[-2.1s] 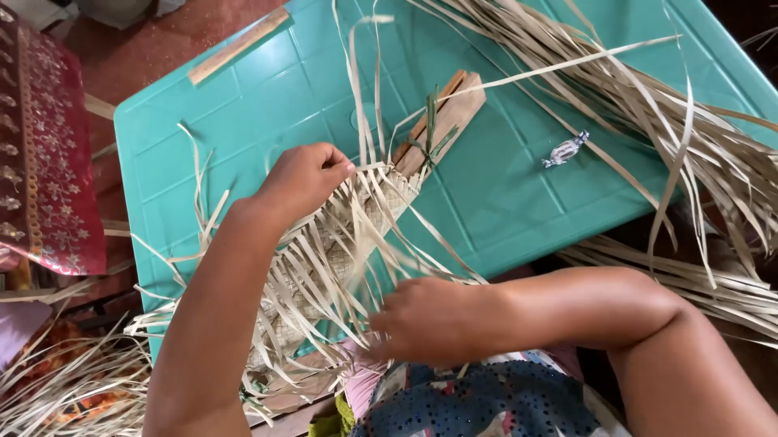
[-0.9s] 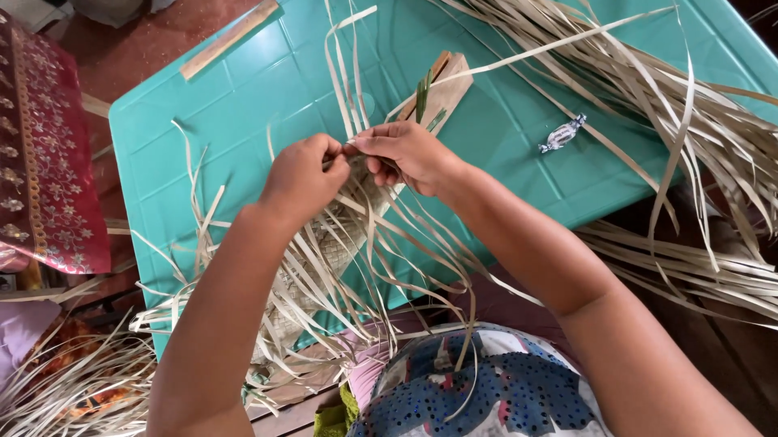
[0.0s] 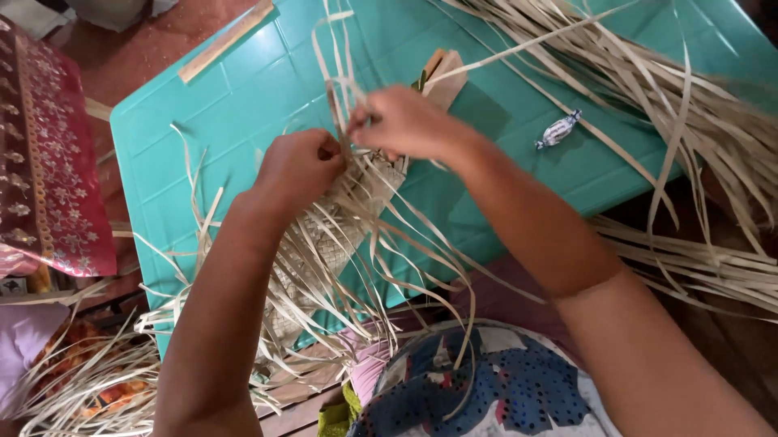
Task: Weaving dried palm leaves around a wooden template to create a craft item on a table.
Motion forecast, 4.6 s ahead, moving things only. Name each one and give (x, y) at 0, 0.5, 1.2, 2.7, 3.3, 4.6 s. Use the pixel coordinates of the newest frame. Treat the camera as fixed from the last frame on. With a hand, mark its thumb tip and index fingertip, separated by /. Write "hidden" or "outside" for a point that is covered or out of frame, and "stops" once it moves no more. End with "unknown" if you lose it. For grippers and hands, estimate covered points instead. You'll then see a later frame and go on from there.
palm leaf weaving on wooden template: (323, 239) (324, 236) (326, 235) (332, 229) stops
left hand: (341, 160)/(337, 157) (341, 160)/(336, 155) (346, 156)/(339, 165) (359, 154)/(347, 160) (361, 151)/(347, 165) (361, 152)/(355, 165)
right hand: (349, 146)/(359, 141) (348, 138)/(354, 139) (382, 123)/(372, 127) (364, 142)/(378, 154) (362, 147)/(376, 156) (374, 99)/(380, 100)

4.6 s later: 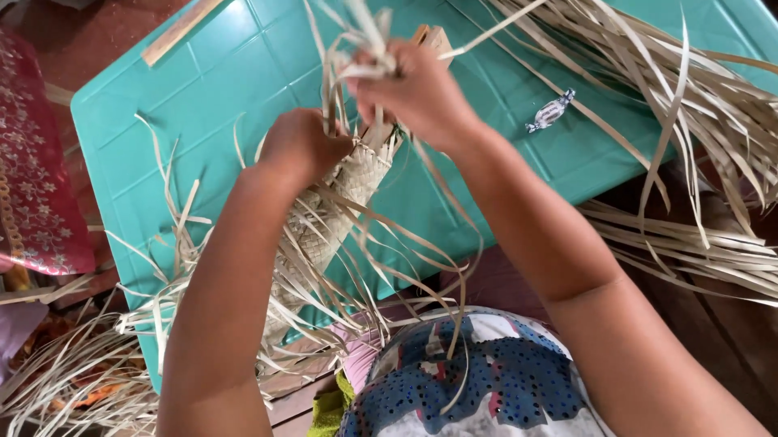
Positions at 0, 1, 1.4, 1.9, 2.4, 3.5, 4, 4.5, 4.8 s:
palm leaf weaving on wooden template: (316, 223) (316, 223) (314, 222) (315, 222) (314, 228) (261, 282) (268, 270) (290, 269) (294, 276)
left hand: (341, 144)/(335, 158) (345, 134)/(333, 159) (348, 133)/(343, 150) (355, 132)/(347, 135) (315, 70)/(324, 67) (342, 302)/(328, 269) (361, 378)/(364, 365) (408, 255)/(414, 226) (410, 246)/(403, 234)
right hand: (351, 87)/(358, 89) (359, 123)/(357, 102) (352, 110)/(360, 114) (361, 88)/(352, 82) (363, 180)/(356, 124) (413, 210)/(402, 197) (407, 149)/(376, 149) (372, 179)/(372, 163) (369, 174)/(374, 159)

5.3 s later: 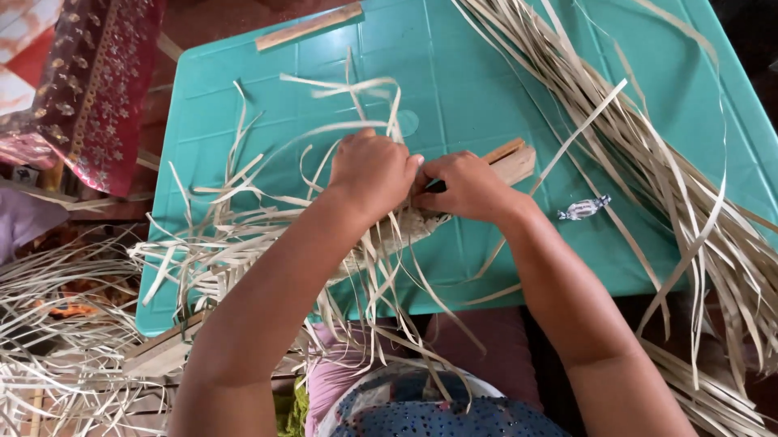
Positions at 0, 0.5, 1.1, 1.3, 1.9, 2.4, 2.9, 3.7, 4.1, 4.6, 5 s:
palm leaf weaving on wooden template: (321, 257) (330, 252) (339, 249) (341, 247) (339, 245) (341, 244) (344, 242) (344, 241) (346, 239) stops
left hand: (415, 162)/(397, 167) (437, 159)/(429, 164) (401, 192)/(393, 190) (391, 190)/(382, 188) (405, 198)/(408, 183) (405, 197)/(401, 191) (403, 193)/(396, 206) (419, 204)/(422, 190) (412, 176)/(407, 181) (409, 183)/(405, 182) (408, 188)/(405, 189)
right hand: (416, 202)/(421, 192) (416, 205)/(439, 191) (415, 196)/(423, 193) (414, 198)/(426, 197) (414, 194)/(424, 196) (419, 192)/(424, 196) (418, 190)/(427, 197) (423, 183)/(434, 192) (424, 192)/(430, 194) stops

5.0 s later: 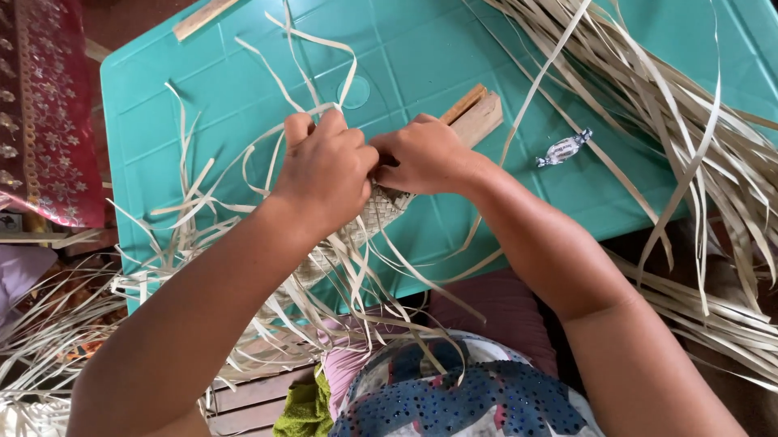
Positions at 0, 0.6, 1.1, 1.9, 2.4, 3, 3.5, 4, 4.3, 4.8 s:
palm leaf weaving on wooden template: (310, 238) (311, 241) (306, 247) (305, 244) (291, 250) (289, 254) (295, 251) (298, 252) (296, 248) (291, 254)
left hand: (359, 172)/(356, 173) (351, 175)/(349, 181) (172, 220)/(179, 176) (362, 169)/(326, 180) (362, 174)/(327, 181) (368, 171)/(332, 177) (361, 173)/(348, 176) (352, 176)/(339, 181) (350, 178)/(326, 182) (325, 184)/(319, 184)
right hand: (376, 169)/(392, 171) (371, 169)/(383, 168) (374, 165)/(378, 170) (373, 174)/(380, 160) (365, 214)/(377, 195) (370, 172)/(382, 190) (365, 176)/(370, 177) (373, 130)/(375, 132) (372, 39)/(367, 54) (358, 176)/(364, 158)

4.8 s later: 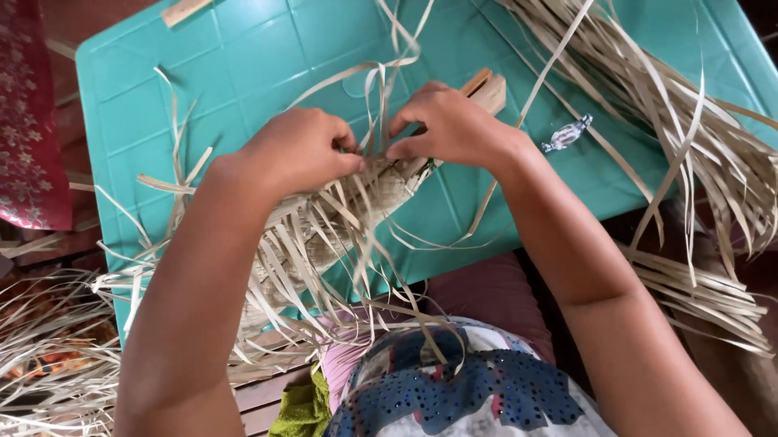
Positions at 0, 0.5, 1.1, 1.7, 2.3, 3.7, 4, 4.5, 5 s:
palm leaf weaving on wooden template: (320, 234) (319, 236) (315, 239) (294, 254) (290, 259) (307, 246) (309, 246) (311, 245) (318, 242)
left hand: (357, 163)/(347, 165) (344, 163)/(344, 166) (348, 155)/(344, 160) (342, 156)/(346, 155) (333, 147)/(343, 164) (362, 159)/(354, 166) (354, 159)/(354, 157) (353, 161)/(360, 160) (363, 159)/(361, 162)
right hand: (388, 155)/(391, 138) (362, 158)/(387, 153) (372, 160)/(383, 150) (361, 141)/(378, 150) (344, 187)/(354, 185) (384, 145)/(391, 150) (378, 135)/(380, 136) (387, 188)/(400, 181) (391, 151)/(411, 152)

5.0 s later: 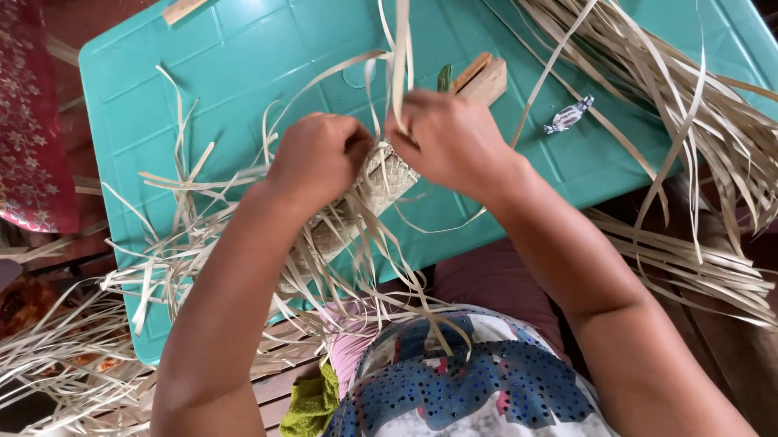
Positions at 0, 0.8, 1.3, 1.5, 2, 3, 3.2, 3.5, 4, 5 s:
palm leaf weaving on wooden template: (325, 228) (327, 226) (324, 231) (321, 231) (316, 234) (289, 252) (290, 255) (297, 251) (310, 240) (322, 232)
right hand: (394, 134)/(415, 135) (380, 125)/(382, 117) (385, 150)/(379, 138) (382, 155)/(378, 145) (375, 148)/(374, 138) (359, 182)/(352, 177) (390, 154)/(399, 148) (373, 170)/(383, 154) (377, 170)/(377, 162) (384, 118)/(384, 122)

